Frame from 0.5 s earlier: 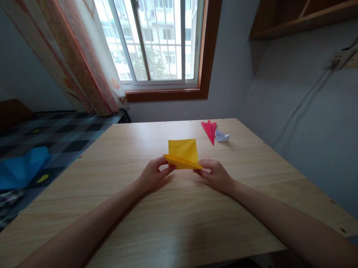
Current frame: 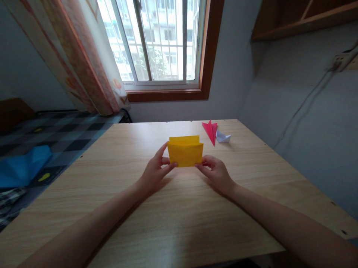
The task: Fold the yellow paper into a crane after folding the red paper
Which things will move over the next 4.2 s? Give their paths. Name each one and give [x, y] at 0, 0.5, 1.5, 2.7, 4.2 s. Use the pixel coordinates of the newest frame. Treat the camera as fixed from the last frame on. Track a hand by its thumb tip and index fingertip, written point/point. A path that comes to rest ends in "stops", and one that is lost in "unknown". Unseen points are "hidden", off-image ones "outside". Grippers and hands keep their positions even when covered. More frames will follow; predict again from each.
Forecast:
yellow origami paper: [185, 153] [187, 156] [187, 156] [191, 171] [182, 175]
left hand: [177, 164]/[172, 145] [180, 167]/[180, 164] [182, 172]/[180, 161] [177, 165]/[182, 162] [174, 164]/[172, 166]
right hand: [195, 164]/[196, 166] [195, 167]/[194, 159] [192, 172]/[193, 158] [199, 159]/[195, 162] [201, 160]/[198, 157]

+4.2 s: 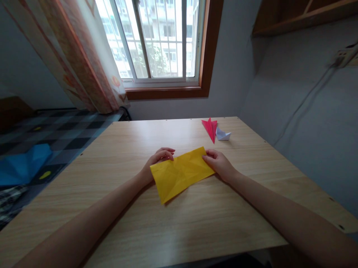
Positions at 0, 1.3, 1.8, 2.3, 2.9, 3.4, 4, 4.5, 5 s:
yellow origami paper: [181, 172] [188, 170] [188, 171] [188, 172] [187, 172] [188, 173] [187, 173] [189, 175] [190, 176]
left hand: [173, 162]/[172, 163] [182, 181]/[186, 173] [182, 180]/[188, 171] [181, 180]/[185, 169] [181, 180]/[184, 169] [182, 180]/[187, 166] [182, 180]/[187, 169] [181, 182]/[190, 173] [181, 184]/[190, 177]
right hand: [200, 158]/[197, 155] [203, 164]/[198, 155] [204, 166]/[195, 161] [202, 172]/[192, 169] [195, 181]/[191, 173] [195, 183]/[190, 174] [196, 183]/[190, 177] [195, 172]/[189, 164] [197, 172]/[190, 166]

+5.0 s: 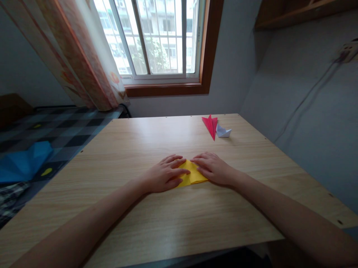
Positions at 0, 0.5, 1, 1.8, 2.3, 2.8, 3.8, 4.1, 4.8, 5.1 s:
yellow origami paper: [190, 173] [189, 169] [189, 168] [189, 170] [189, 170] [187, 166] stops
left hand: [181, 180]/[189, 173] [181, 177]/[191, 176] [179, 179]/[191, 181] [185, 180]/[186, 170] [185, 176]/[186, 170] [181, 172]/[183, 166] [181, 172]/[183, 166] [181, 171]/[182, 166] [183, 173]/[186, 170] [184, 176]/[189, 172]
right hand: [197, 168]/[190, 163] [198, 169]/[191, 161] [198, 168]/[191, 160] [195, 170]/[187, 161] [199, 169]/[192, 164] [202, 166]/[195, 164] [215, 172]/[203, 171] [215, 174]/[211, 177] [204, 173]/[196, 175] [204, 174]/[197, 176]

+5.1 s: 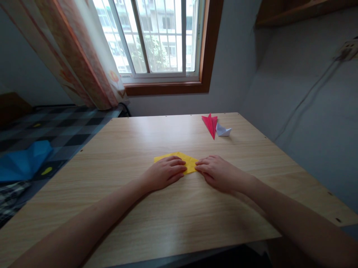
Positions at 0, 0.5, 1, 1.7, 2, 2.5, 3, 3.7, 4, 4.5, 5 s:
yellow origami paper: [187, 163] [186, 162] [187, 161] [181, 169] [181, 175] [180, 164] [186, 158] [188, 165] [190, 164] [192, 161] [192, 160]
left hand: [184, 175]/[188, 171] [183, 176]/[188, 170] [183, 176]/[189, 171] [179, 155]/[183, 164] [184, 162]/[174, 172] [175, 156]/[174, 159] [175, 154]/[174, 159] [177, 164]/[172, 164] [183, 171]/[185, 168] [184, 175]/[184, 166] [182, 171]/[184, 163]
right hand: [203, 173]/[196, 175] [201, 170]/[197, 168] [202, 165]/[203, 162] [193, 172]/[192, 174] [188, 193]/[184, 190] [201, 152]/[202, 137] [200, 153]/[201, 144] [200, 156]/[201, 150] [201, 155]/[201, 150] [201, 154]/[201, 150] [203, 158]/[197, 154]

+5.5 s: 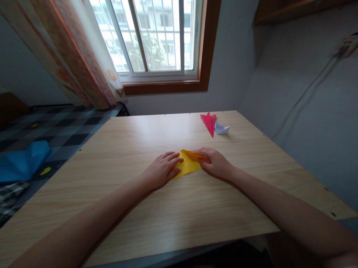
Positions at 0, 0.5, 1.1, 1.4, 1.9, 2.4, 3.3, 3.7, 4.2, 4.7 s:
left hand: [181, 169]/[183, 161] [180, 170]/[183, 162] [180, 169]/[186, 162] [180, 169]/[186, 163] [181, 169]/[187, 163] [181, 169]/[186, 161] [179, 169]/[183, 159] [181, 171]/[189, 166] [180, 172]/[190, 172] [177, 169]/[187, 168]
right hand: [201, 160]/[190, 154] [203, 162]/[189, 160] [202, 163]/[191, 164] [203, 163]/[191, 165] [202, 167]/[191, 165] [197, 163]/[190, 160] [193, 174]/[186, 159] stops

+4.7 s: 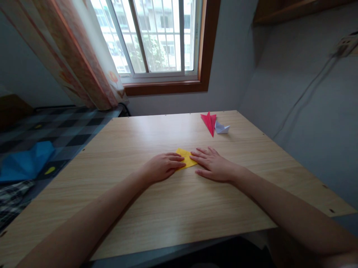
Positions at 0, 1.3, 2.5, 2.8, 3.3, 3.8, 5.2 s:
left hand: [178, 167]/[187, 167] [176, 163]/[182, 163] [184, 168]/[188, 165] [183, 167]/[187, 164] [183, 165]/[186, 164] [184, 165]/[184, 166] [176, 161]/[179, 156]
right hand: [195, 172]/[188, 158] [204, 162]/[202, 165] [193, 166]/[191, 161] [193, 165]/[192, 161] [193, 163]/[192, 162] [196, 160]/[196, 161] [190, 166]/[192, 160]

